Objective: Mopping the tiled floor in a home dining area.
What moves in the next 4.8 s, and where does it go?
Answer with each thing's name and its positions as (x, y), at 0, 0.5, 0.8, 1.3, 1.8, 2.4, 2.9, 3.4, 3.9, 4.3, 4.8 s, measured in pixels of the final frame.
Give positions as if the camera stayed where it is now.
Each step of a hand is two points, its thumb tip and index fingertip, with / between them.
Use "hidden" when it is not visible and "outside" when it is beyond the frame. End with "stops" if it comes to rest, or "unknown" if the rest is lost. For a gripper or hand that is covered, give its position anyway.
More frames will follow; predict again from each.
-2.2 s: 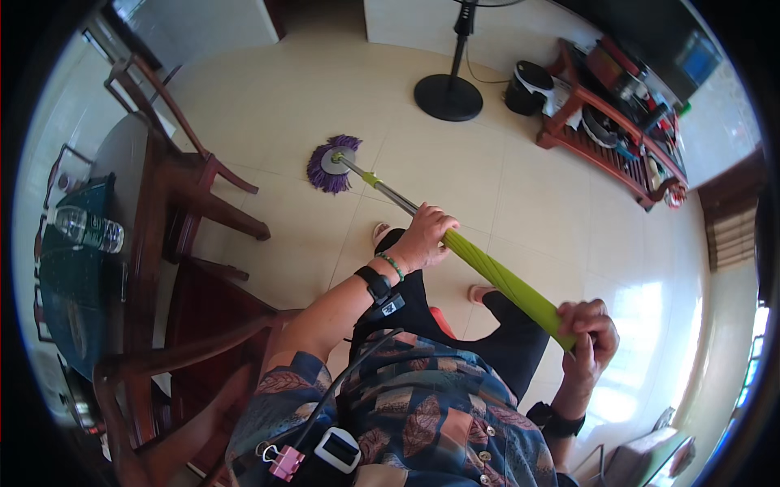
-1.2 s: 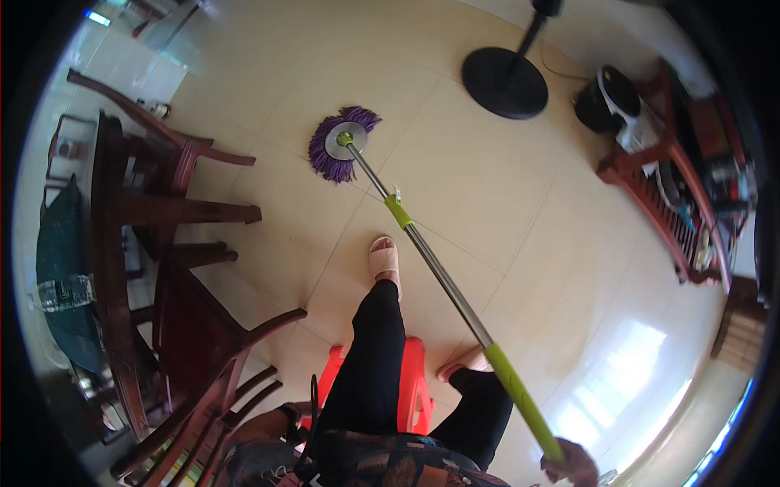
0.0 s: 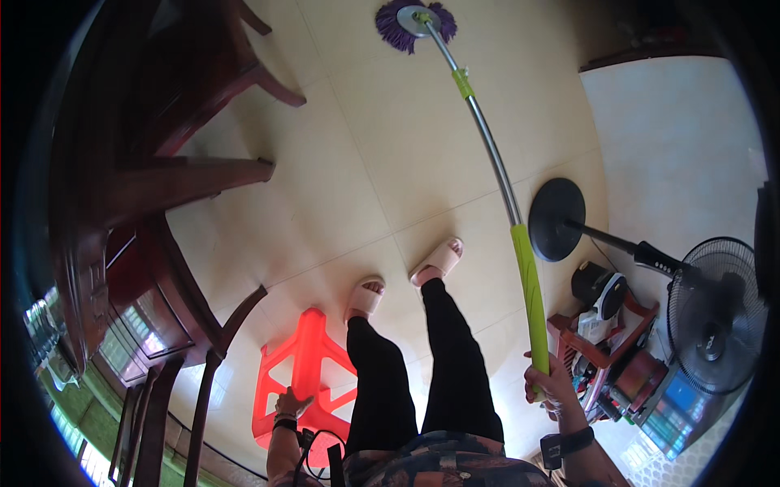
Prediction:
spin mop with green handle and purple head: (494, 152) (516, 151) (512, 141) (529, 151) (540, 150) (515, 150) (513, 65) (601, 133) (628, 246) (603, 141) (508, 90)
red plastic stool: (305, 384) (322, 351) (324, 313) (351, 281) (467, 273) (466, 259) stops
left hand: (314, 400)/(286, 390) (357, 370)/(322, 355) (360, 326)/(330, 321) (357, 306)/(338, 314) (405, 324)/(400, 331) (393, 326)/(381, 327) (356, 226)/(338, 207) (543, 211)/(590, 173) (623, 298)/(624, 288) (588, 180)/(592, 177) (503, 144)/(513, 133)
right hand: (527, 374)/(526, 358) (580, 348)/(574, 336) (594, 336)/(587, 324) (632, 345)/(622, 332) (642, 325)/(633, 316) (603, 323)/(597, 314) (567, 234)/(563, 225) (613, 299)/(612, 275) (689, 401)/(695, 376) (681, 323)/(690, 298) (577, 290)/(575, 261)

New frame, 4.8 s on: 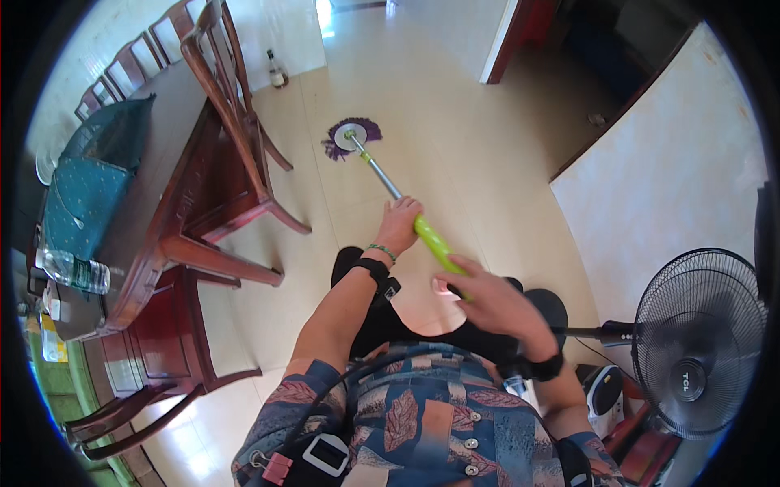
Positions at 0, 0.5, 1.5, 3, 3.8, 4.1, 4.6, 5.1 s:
spin mop with green handle and purple head: (384, 179) (424, 255) (345, 183) (417, 148) (535, 231) (514, 168) (512, 178) (539, 370)
left hand: (418, 224)/(421, 213) (511, 331)/(513, 317) (410, 230)/(415, 221) (376, 264)/(372, 237) (560, 289)/(581, 266) (481, 247)/(492, 214) (384, 288)/(384, 277) (389, 288)/(392, 278)
right hand: (460, 306)/(440, 276) (606, 421)/(599, 388) (458, 292)/(430, 272) (482, 251)/(476, 220) (655, 409)/(667, 378) (562, 253)/(560, 239) (555, 285)/(557, 264) outside

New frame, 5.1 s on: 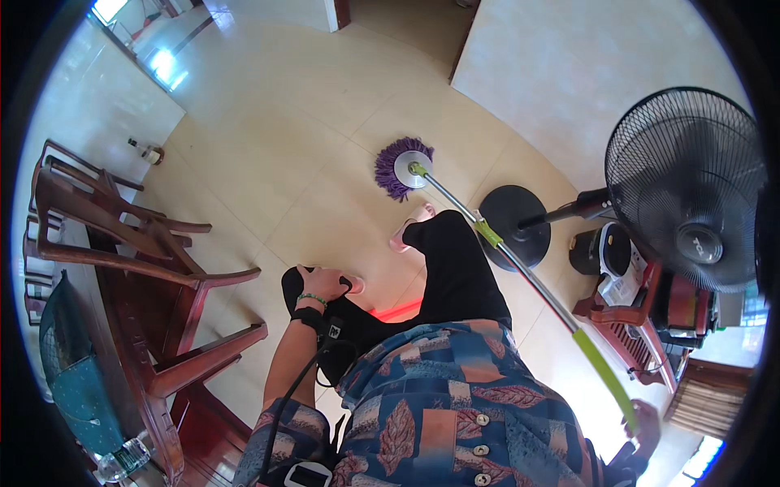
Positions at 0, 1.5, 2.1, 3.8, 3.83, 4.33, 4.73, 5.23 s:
spin mop with green handle and purple head: (530, 278) (542, 281) (513, 173) (401, 94) (396, 91) (443, 177) (418, 178) (318, 107)
left hand: (344, 289)/(341, 278) (331, 277)/(329, 267) (334, 273)/(331, 264) (319, 267)/(320, 259) (319, 267)/(319, 259) (321, 267)/(322, 259) (320, 266)/(322, 258) (316, 262)/(318, 256)
right hand: (636, 408)/(631, 402) (601, 424)/(599, 404) (602, 298)/(606, 270) (468, 173)/(465, 152) (465, 172)/(462, 152) (587, 303)/(578, 260) (555, 309)/(548, 264) (391, 162)/(390, 148)

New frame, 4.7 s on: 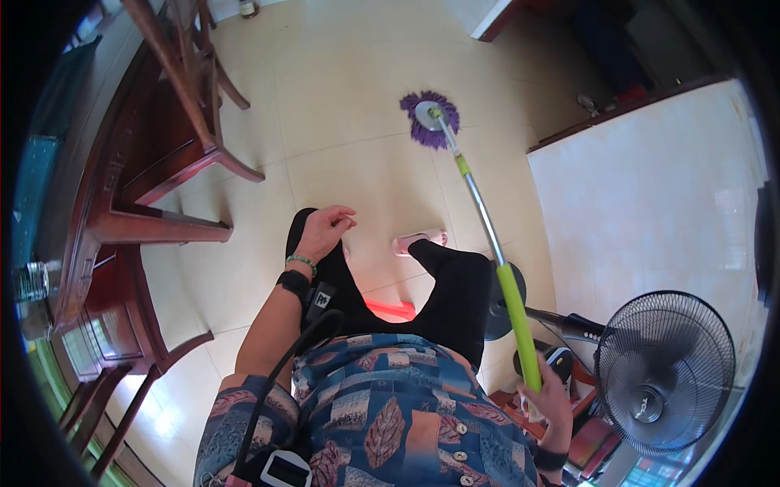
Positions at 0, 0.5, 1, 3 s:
spin mop with green handle and purple head: (484, 215) (447, 93) (473, 190) (304, 327)
left hand: (346, 221)/(351, 216) (345, 215)/(349, 211) (361, 220)/(361, 210) (350, 324)/(342, 318)
right hand: (518, 387)/(533, 350) (466, 184)/(471, 172) (545, 357)/(551, 312) (635, 363)/(634, 334)

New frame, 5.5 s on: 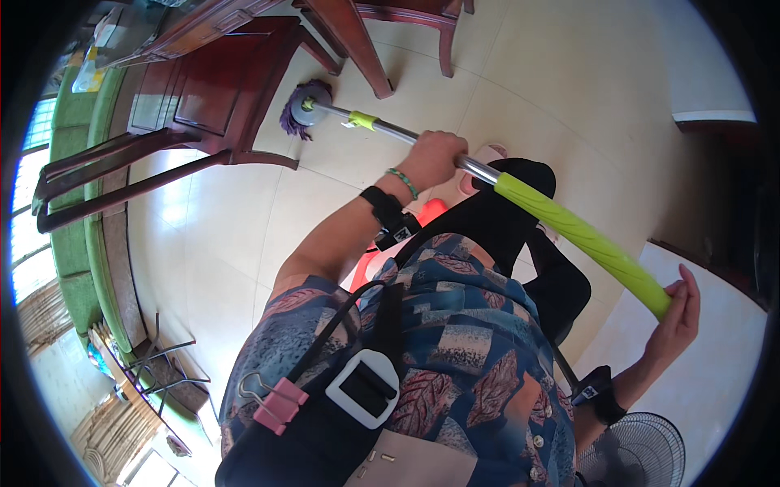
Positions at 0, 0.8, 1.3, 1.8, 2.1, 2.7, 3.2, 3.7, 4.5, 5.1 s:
spin mop with green handle and purple head: (420, 142) (575, 227) (597, 99) (577, 111) (571, 179) (564, 105) (565, 55) (557, 227) (596, 63) (577, 216)
left hand: (455, 160)/(463, 157) (603, 276)/(610, 277) (577, 135)/(588, 102) (519, 181)/(513, 149) (513, 186)/(508, 137) (506, 182)/(501, 130) (512, 180)/(508, 133) (505, 184)/(507, 135) stops

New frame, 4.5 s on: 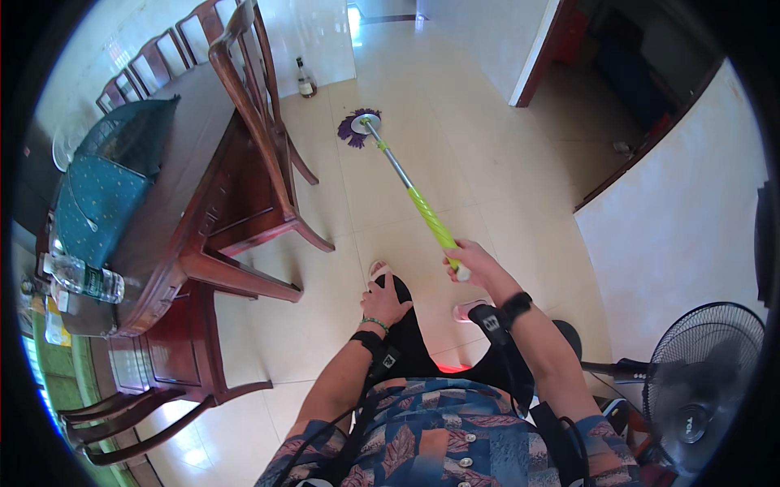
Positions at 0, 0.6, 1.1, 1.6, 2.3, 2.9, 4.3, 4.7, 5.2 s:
spin mop with green handle and purple head: (397, 168) (482, 281) (454, 233) (405, 150) (515, 284) (497, 289) (609, 319) (619, 335) (599, 263)
left hand: (409, 306)/(386, 273) (407, 308)/(385, 275) (410, 308)/(387, 275) (412, 303)/(391, 273) (491, 327)/(506, 281) (525, 316)/(520, 313) (603, 358)/(603, 351) (610, 367)/(611, 363) (586, 291)/(587, 292)
right hand: (443, 251)/(442, 248) (568, 424)/(568, 399) (523, 377)/(530, 340) (449, 233)/(449, 205) (626, 451)/(634, 411) (693, 428)/(698, 407) (619, 485)/(640, 472) (622, 485)/(646, 468) (595, 413)/(600, 400)

